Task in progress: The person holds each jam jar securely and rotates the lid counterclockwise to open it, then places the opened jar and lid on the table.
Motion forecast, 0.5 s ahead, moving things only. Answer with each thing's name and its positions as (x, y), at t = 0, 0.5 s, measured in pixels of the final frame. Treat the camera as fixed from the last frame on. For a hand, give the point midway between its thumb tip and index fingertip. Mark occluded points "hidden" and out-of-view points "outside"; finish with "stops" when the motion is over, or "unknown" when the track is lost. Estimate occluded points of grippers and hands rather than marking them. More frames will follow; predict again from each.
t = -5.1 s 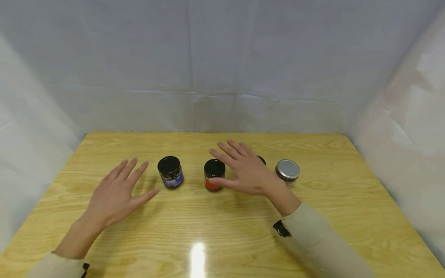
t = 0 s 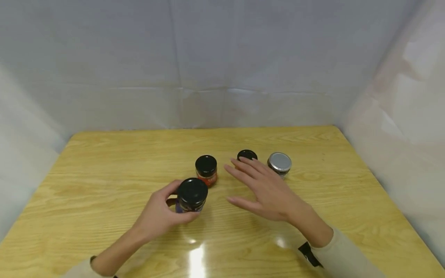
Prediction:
blue-label jam jar: (191, 199) (197, 207)
black lid with white underside: (193, 191) (203, 199)
left hand: (194, 198) (201, 204)
right hand: (222, 181) (230, 186)

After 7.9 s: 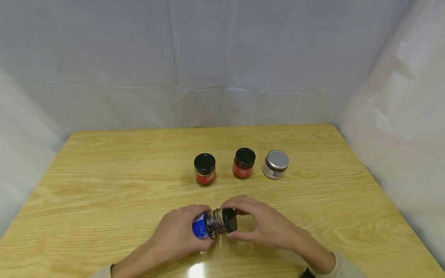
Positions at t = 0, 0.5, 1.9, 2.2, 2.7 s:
blue-label jam jar: (208, 225) (192, 210) (157, 172) (155, 170) (151, 168)
black lid with white underside: (229, 221) (226, 214) (191, 195) (183, 194) (176, 196)
left hand: (206, 223) (191, 210) (157, 170) (154, 168) (151, 166)
right hand: (219, 220) (217, 212) (182, 194) (175, 193) (168, 194)

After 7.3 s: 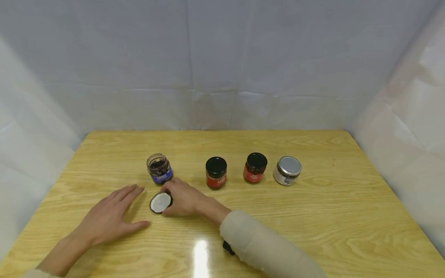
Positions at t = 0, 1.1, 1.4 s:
left hand: (143, 202) (148, 199) (157, 193)
right hand: (159, 201) (168, 191) (190, 179)

